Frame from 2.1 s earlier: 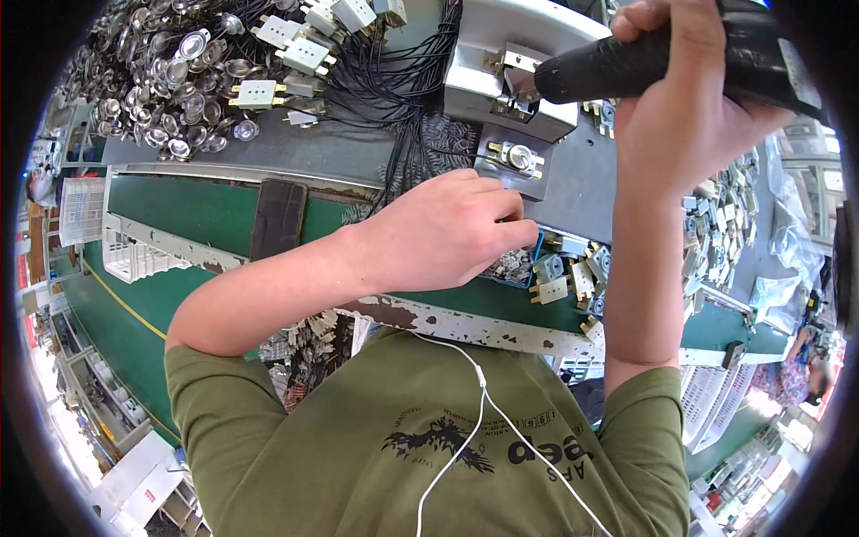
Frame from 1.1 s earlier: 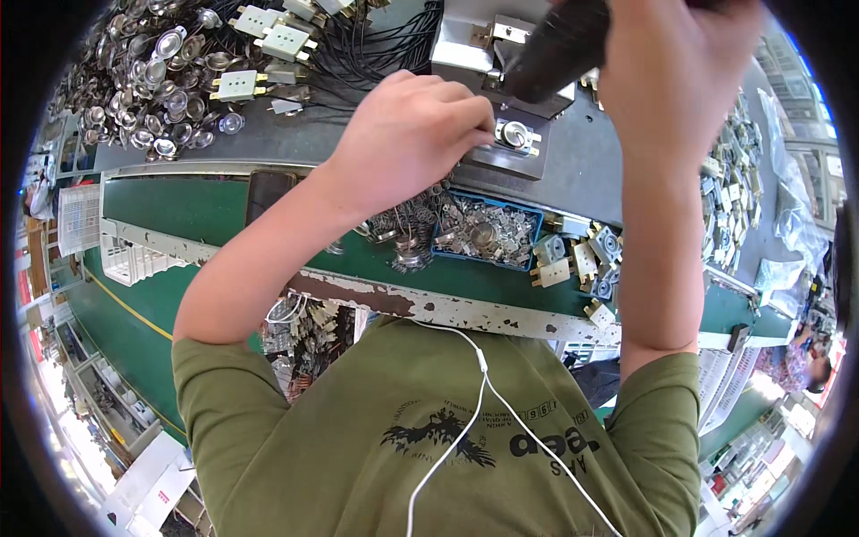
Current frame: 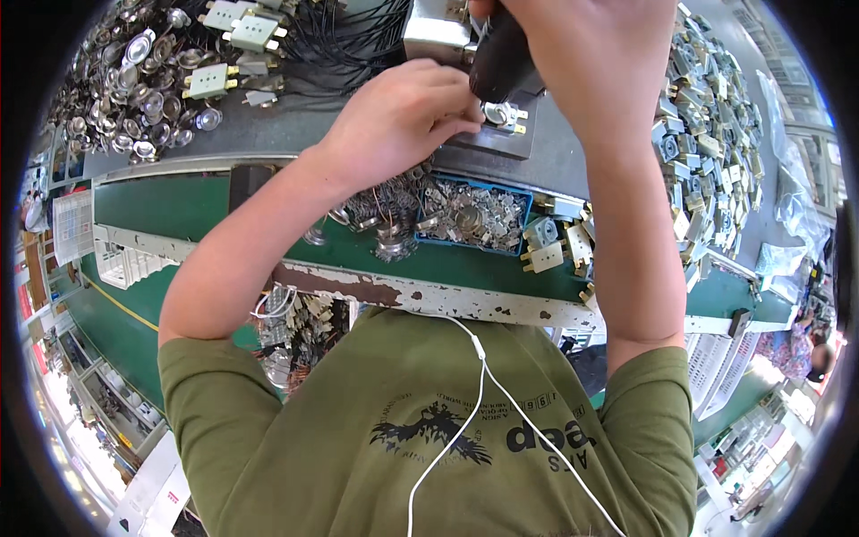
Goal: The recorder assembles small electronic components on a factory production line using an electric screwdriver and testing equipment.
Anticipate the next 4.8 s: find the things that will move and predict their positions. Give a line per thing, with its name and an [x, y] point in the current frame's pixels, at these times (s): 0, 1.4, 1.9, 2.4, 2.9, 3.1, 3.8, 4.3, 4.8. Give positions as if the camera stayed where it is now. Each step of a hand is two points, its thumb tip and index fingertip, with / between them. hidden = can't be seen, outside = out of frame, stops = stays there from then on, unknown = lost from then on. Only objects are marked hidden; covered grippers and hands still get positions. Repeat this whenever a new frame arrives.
black electric screwdriver: [517, 47] outside outside stops
white thermostat with metal cap: [499, 117] [501, 141] [256, 31] [238, 43] stops
white and grey thermostat body: hidden hidden hidden [664, 91] [635, 133] [611, 142] [500, 108] [511, 127] [484, 115]
small coil spring: hidden hidden hidden hidden hidden [391, 86] [414, 92] [416, 88] [377, 57]
left hand: [467, 126]/[467, 113] [477, 151]/[499, 129] [247, 64]/[244, 26] [348, 157]/[348, 127] [372, 115]/[375, 89] [394, 101]/[402, 76] [409, 103]/[411, 83] [412, 94]/[419, 70] [382, 72]/[390, 43]

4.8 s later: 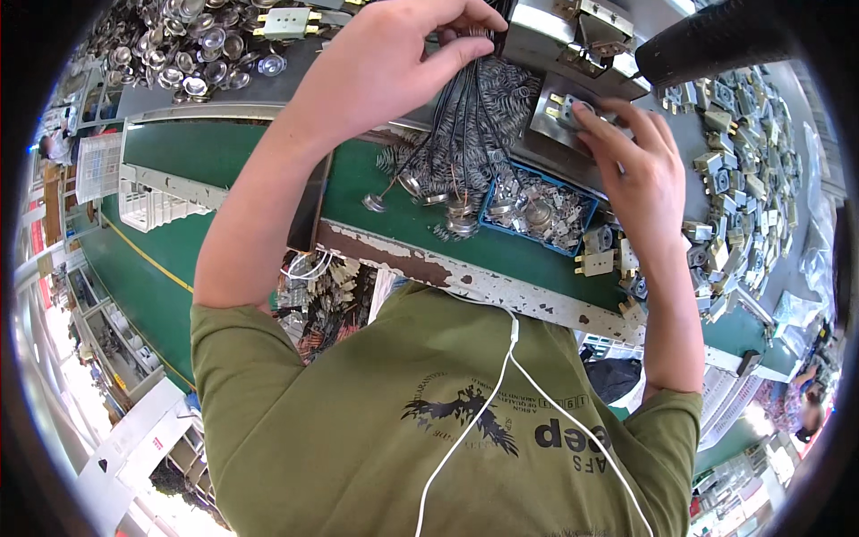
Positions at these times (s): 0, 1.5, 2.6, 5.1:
black electric screwdriver: [725, 38] [725, 38] [725, 38] [693, 49]
metal sensor disc with black lead: hidden [619, 231] [619, 171] [576, 115]
small coil spring: [479, 35] [583, 107] hidden hidden
left hand: [483, 51]/[493, 25] [574, 114]/[579, 102] [560, 148]/[553, 137] [558, 124]/[577, 106]
right hand: [586, 143]/[587, 117] [587, 214]/[581, 179] [615, 173]/[596, 133] unknown

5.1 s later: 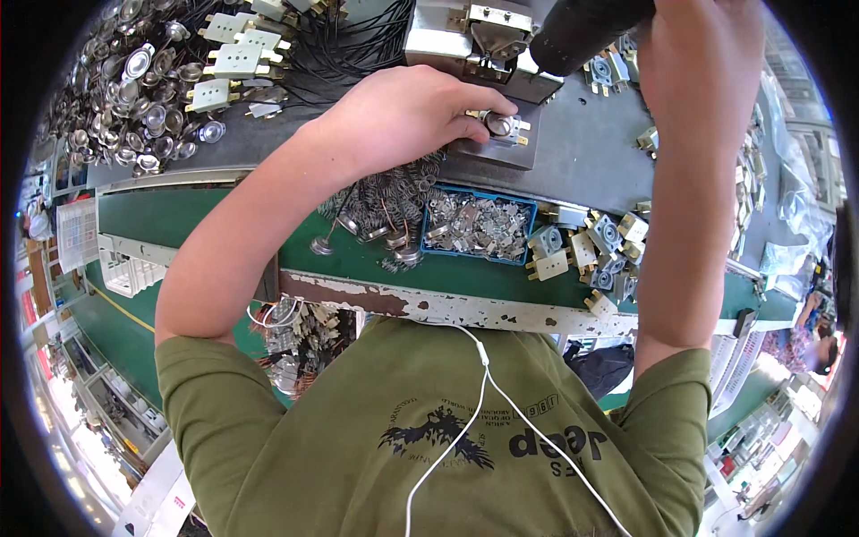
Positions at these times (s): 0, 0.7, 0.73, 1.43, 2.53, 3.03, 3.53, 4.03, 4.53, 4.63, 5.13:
black electric screwdriver: [601, 24] outside outside outside [643, 53] [629, 60] [650, 89] [687, 58] [660, 0] outside outside
left hand: [480, 138]/[498, 113] [478, 137]/[497, 116] [478, 137]/[497, 116] [482, 138]/[503, 116] [482, 136]/[501, 113] [482, 135]/[506, 112] [486, 219]/[496, 213] [481, 232]/[484, 224] [483, 236]/[499, 224] [483, 236]/[497, 224] [490, 233]/[499, 220]

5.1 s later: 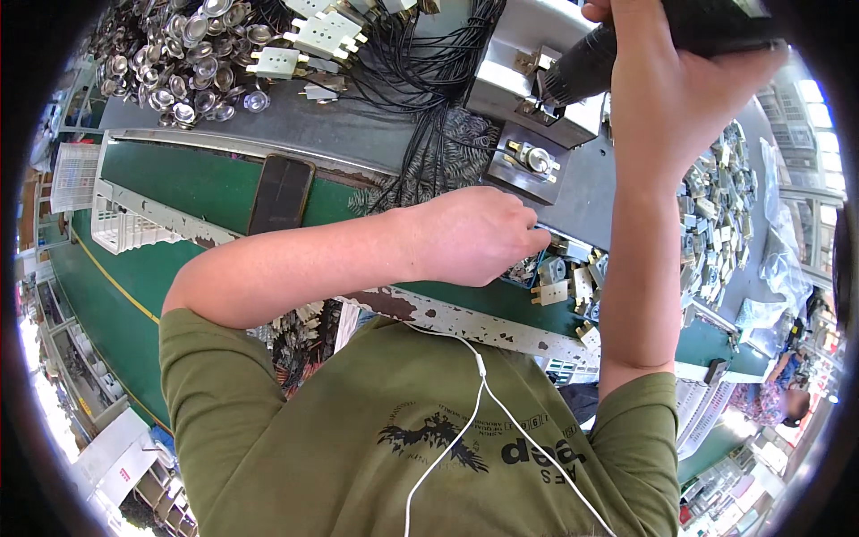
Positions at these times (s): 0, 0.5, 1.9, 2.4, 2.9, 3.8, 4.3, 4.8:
black electric screwdriver: [642, 38] [597, 37] [575, 107] [607, 103] [614, 67] [694, 70] stops
white and grey thermostat body: [534, 160] [534, 160] [534, 160] [534, 160] [534, 160] outside [327, 40] [327, 40]
left hand: [507, 254]/[516, 243] [505, 233]/[512, 223] [514, 164]/[509, 146] [507, 164]/[504, 140] [510, 162]/[504, 136] [406, 35]/outside [360, 115]/[360, 99] [390, 153]/[386, 118]
right hand: outside outside [561, 4]/outside [561, 33]/[638, 11] [541, 44]/outside [697, 121]/[699, 99] [672, 140]/[672, 122] [639, 178]/[644, 160]

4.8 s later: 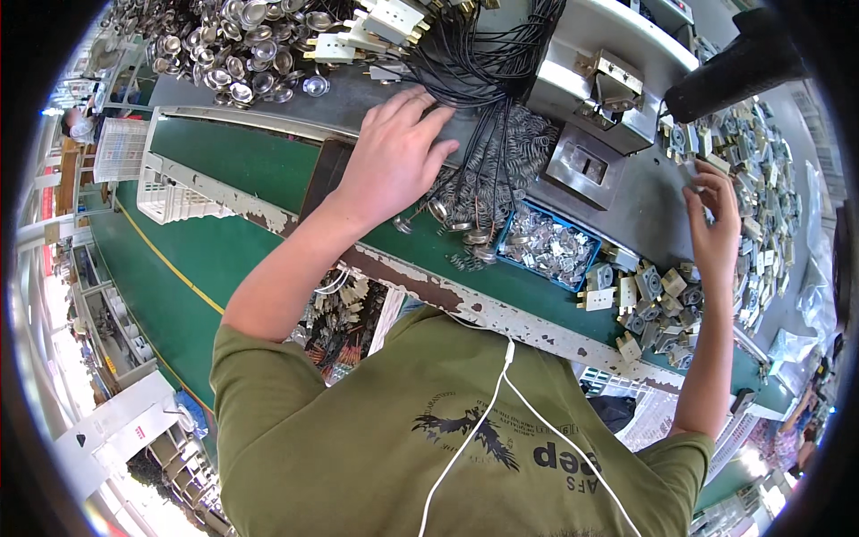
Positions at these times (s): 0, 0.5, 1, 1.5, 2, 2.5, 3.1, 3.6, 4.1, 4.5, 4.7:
white and grey thermostat body: [703, 176] [659, 180] [585, 159] [591, 167] stops
metal sensor disc with black lead: hidden hidden hidden hidden [567, 231] [577, 288] [606, 258] [636, 234] [623, 197] [634, 186] [633, 186]
left hand: [448, 145]/[446, 111] [452, 122]/[447, 107] [439, 123]/[446, 105] [448, 117]/[456, 100] [517, 95]/[521, 84] [504, 91]/[503, 79] [578, 168]/[588, 162] [572, 214]/[591, 192] [559, 166]/[571, 152] [558, 165]/[565, 151] [554, 166]/[561, 154]
right hand: [690, 191]/[695, 173] [661, 203]/[677, 168] [601, 180]/[599, 164] [538, 257]/[525, 221] [583, 227]/[569, 209] [572, 267]/[553, 221] [574, 266]/[588, 213] [609, 248]/[627, 204] [627, 199]/[605, 167] [629, 193]/[627, 156] [627, 197]/[632, 149]

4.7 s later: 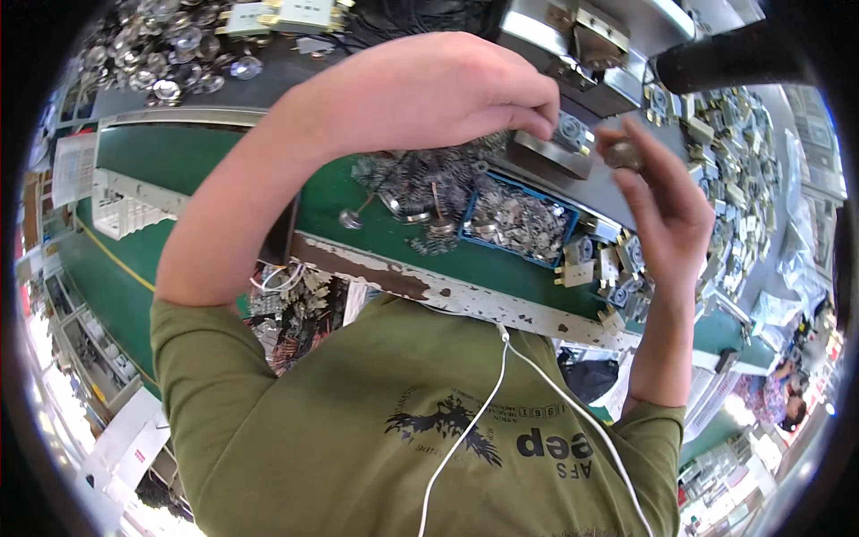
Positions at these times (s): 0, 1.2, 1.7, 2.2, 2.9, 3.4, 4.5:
black electric screwdriver: [732, 59] [732, 59] [732, 59] [733, 92] [753, 57] [743, 45] [729, 27]
metal sensor disc with black lead: [621, 156] [559, 170] hidden hidden [561, 130] [564, 132] [572, 131]
left hand: [529, 133]/[536, 119] [531, 176]/[525, 138] [554, 146]/[569, 114] [543, 138]/[563, 118] [542, 138]/[569, 127] stops
right hand: [614, 167]/[619, 114] [561, 196]/[547, 152] [702, 161]/[725, 112] unknown

